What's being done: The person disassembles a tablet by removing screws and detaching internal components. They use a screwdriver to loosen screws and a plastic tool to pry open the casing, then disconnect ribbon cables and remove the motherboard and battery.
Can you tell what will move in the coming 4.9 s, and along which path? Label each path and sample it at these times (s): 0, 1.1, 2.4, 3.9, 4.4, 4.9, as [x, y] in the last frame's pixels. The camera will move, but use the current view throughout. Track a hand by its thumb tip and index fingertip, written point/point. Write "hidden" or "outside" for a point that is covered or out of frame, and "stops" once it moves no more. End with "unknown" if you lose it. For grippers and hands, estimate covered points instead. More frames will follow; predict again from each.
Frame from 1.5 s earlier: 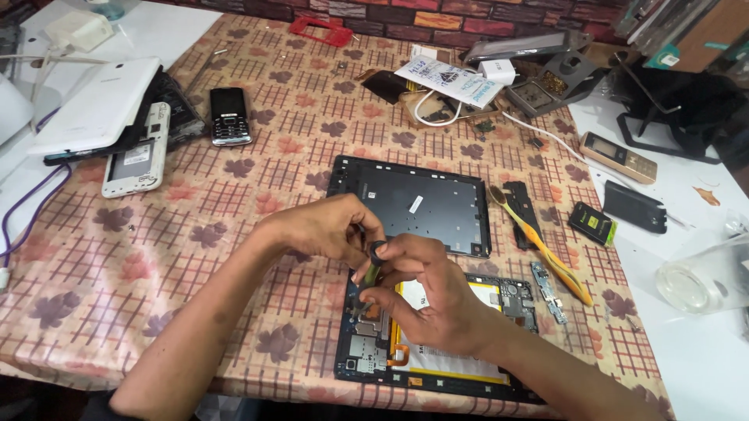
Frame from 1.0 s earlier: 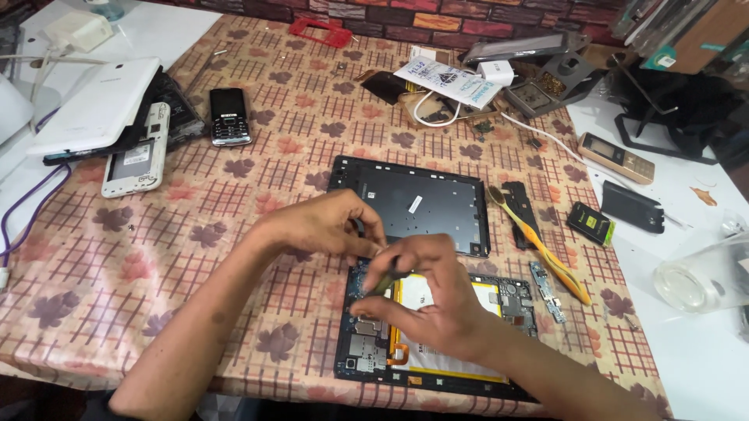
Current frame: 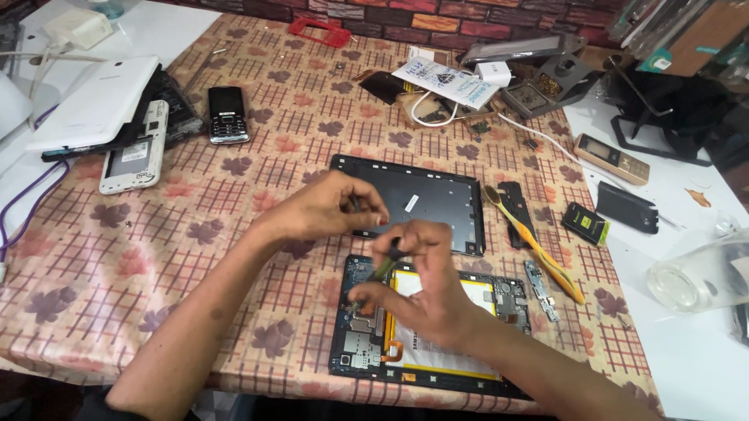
black and green precision screwdriver: [379, 272] [437, 187] [433, 224] [398, 251] [392, 278] [397, 275]
left hand: [375, 224]/[381, 218] [357, 193]/[357, 188] [379, 295]/[417, 183] [366, 308]/[394, 238] [369, 315]/[424, 209] [370, 315]/[427, 211]
right hand: [362, 285]/[392, 241] [434, 193]/[480, 141] [430, 237]/[462, 165] [397, 268]/[406, 202] [389, 300]/[402, 251] [396, 300]/[408, 249]

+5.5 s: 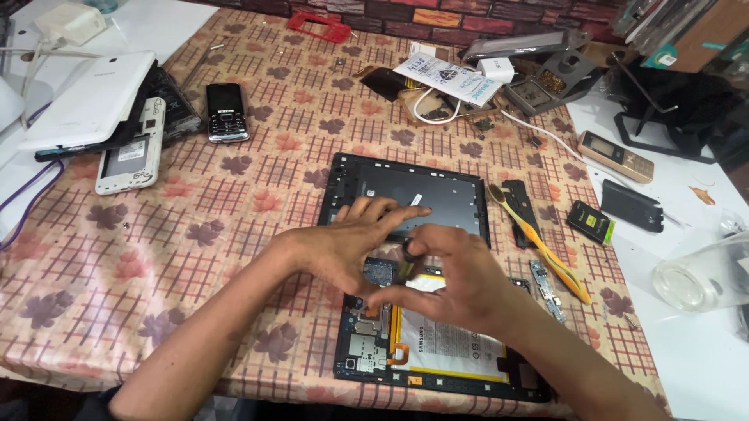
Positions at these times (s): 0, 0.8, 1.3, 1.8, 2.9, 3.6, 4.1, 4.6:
black and green precision screwdriver: [404, 271] [400, 268] [394, 274] [394, 278] [392, 271] [455, 181] [439, 185] [431, 207]
left hand: [372, 311]/[424, 214] [389, 237]/[410, 198] [382, 211]/[395, 184] [384, 213]/[393, 188] [334, 347]/[408, 222] [339, 343]/[391, 201] [336, 349]/[400, 209] [337, 346]/[401, 217]
right hand: [378, 304]/[412, 230] [381, 294]/[411, 227] [405, 298]/[421, 271] [395, 297]/[409, 254] [387, 301]/[406, 245] [452, 199]/[484, 138] [435, 202]/[467, 148] [428, 224]/[450, 154]

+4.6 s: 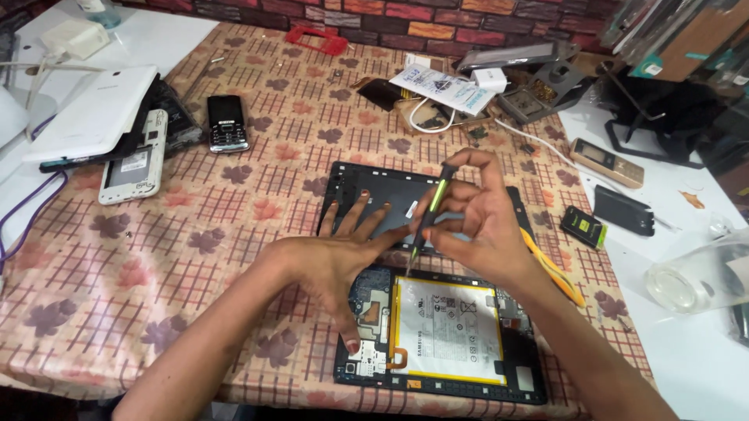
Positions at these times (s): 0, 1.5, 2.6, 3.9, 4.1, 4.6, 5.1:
black and green precision screwdriver: [429, 215] [375, 316] [385, 305] [433, 243] [432, 244] [422, 265] [380, 316]
left hand: [338, 353]/[400, 225] [346, 368]/[360, 318] [347, 362]/[361, 312] [390, 326]/[399, 316] [389, 326]/[398, 316] [364, 338]/[378, 316] [352, 361]/[370, 315]
right hand: [427, 232]/[447, 163] [385, 337]/[385, 271] [389, 326]/[395, 266] [431, 267]/[469, 190] [430, 269]/[466, 193] [423, 288]/[453, 213] [385, 339]/[392, 279]

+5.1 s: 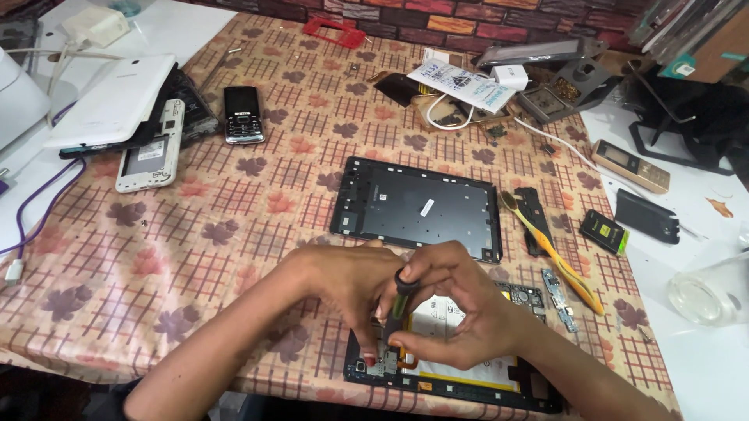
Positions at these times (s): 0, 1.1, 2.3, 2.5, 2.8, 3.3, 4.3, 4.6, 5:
black and green precision screwdriver: [396, 316] [389, 332] [408, 328] [400, 344] [386, 341] [396, 333] [401, 289] [460, 191] [467, 194]
left hand: [363, 359]/[383, 313] [361, 348]/[394, 330] [364, 354]/[389, 325] [364, 352]/[394, 331] [360, 351]/[390, 328] [361, 354]/[392, 320] [374, 342]/[386, 314] [375, 326]/[375, 296] [357, 327]/[353, 308]
right hand: [399, 339]/[409, 279] [403, 352]/[400, 317] [396, 362]/[414, 305] [402, 369]/[409, 337] [396, 358]/[395, 322] [379, 371]/[402, 307] [408, 305]/[419, 231] [454, 206]/[501, 138] [465, 206]/[493, 146]

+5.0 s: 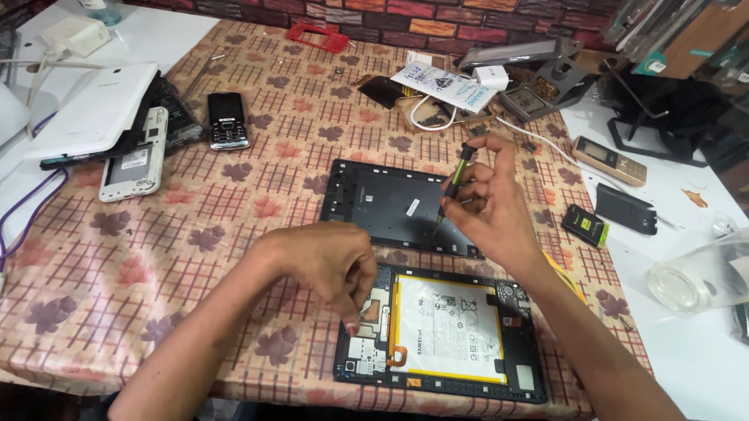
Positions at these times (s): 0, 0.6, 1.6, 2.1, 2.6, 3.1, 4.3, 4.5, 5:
black and green precision screwdriver: [451, 192] [447, 194] [360, 303] [358, 310] [354, 314] [358, 322] [357, 322] [357, 321] [357, 332]
left hand: [346, 328]/[342, 309] [344, 348]/[338, 326] [335, 342]/[359, 315] [336, 342]/[368, 304] [333, 340]/[360, 302] [335, 338]/[346, 316] [329, 343]/[345, 330] [331, 342]/[340, 322] [331, 340]/[344, 327]
right hand: [449, 204]/[474, 145] [442, 202]/[477, 144] [361, 330]/[378, 249] [359, 340]/[375, 262] [359, 345]/[372, 264] [361, 352]/[373, 281] [360, 353]/[372, 284] [360, 351]/[373, 284] [359, 359]/[375, 295]

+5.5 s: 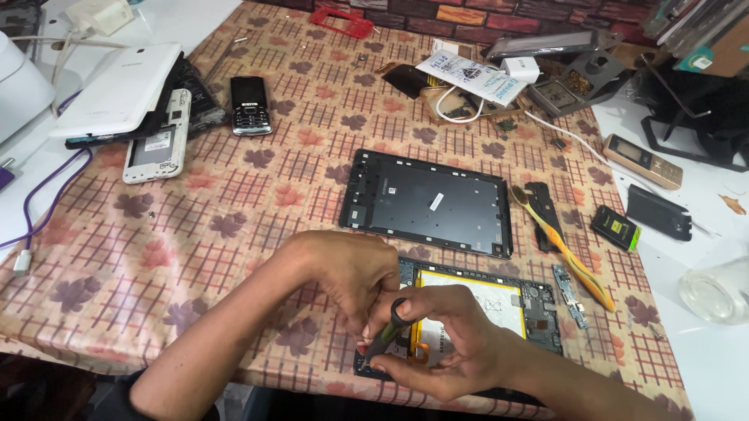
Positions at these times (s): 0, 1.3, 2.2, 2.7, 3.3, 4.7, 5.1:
black and green precision screwdriver: [384, 338] [367, 354] [372, 361] [372, 369] [372, 350] [377, 338] [364, 412]
right hand: [381, 363]/[403, 312] [376, 374]/[381, 338] [366, 392]/[389, 348] [371, 379]/[372, 362] [384, 369]/[399, 344] [382, 363]/[358, 332] outside/[368, 411]

